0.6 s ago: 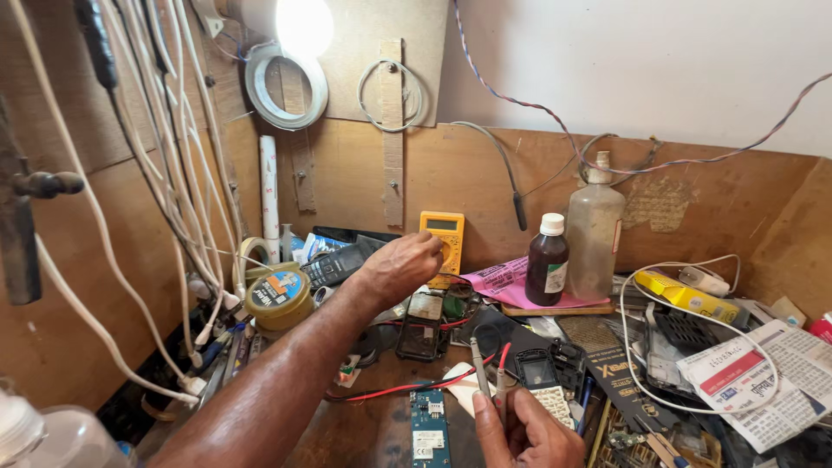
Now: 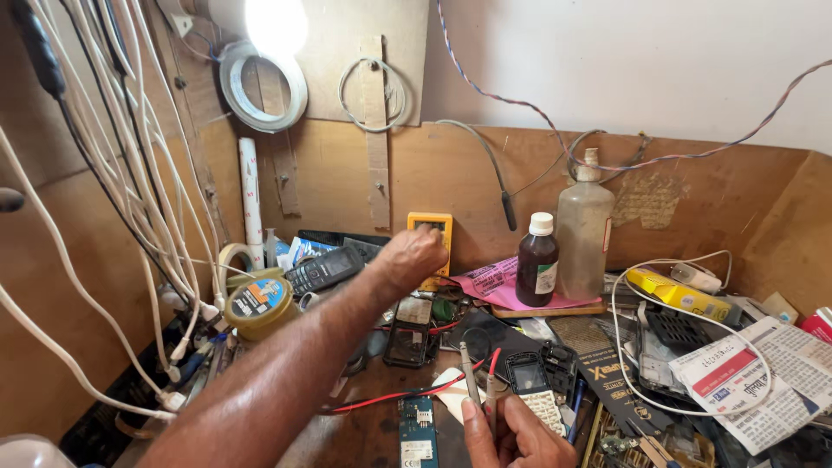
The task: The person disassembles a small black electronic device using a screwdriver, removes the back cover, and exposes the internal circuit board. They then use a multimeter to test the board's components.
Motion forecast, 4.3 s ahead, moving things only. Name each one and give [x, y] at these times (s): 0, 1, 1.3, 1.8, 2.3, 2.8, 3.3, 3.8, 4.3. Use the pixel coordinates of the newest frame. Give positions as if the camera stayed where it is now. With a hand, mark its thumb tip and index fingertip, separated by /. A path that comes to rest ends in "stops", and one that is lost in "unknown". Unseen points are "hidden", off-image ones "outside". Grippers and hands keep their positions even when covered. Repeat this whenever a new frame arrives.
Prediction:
red multimeter probe: [491, 396] [499, 392] [498, 391] [495, 394] [496, 392] [495, 382] [487, 396] [507, 397] [505, 375]
black multimeter probe: [471, 380] [479, 373] [478, 372] [475, 374] [478, 372] [477, 363] [473, 379] [353, 359] [384, 365]
left hand: [428, 253]/[431, 253] [433, 248]/[426, 256] [430, 246]/[421, 251] [427, 247]/[423, 247] [431, 243]/[421, 247] [425, 338]/[437, 327] [469, 391]/[474, 384] [363, 357]/[367, 347] [388, 370]/[393, 356]
right hand: [472, 402]/[484, 419] [478, 391]/[495, 425] [478, 396]/[490, 418] [474, 398]/[490, 423] [476, 396]/[489, 415] [478, 391]/[488, 404] [473, 411]/[485, 413] [503, 382]/[490, 402] [489, 390]/[487, 375]

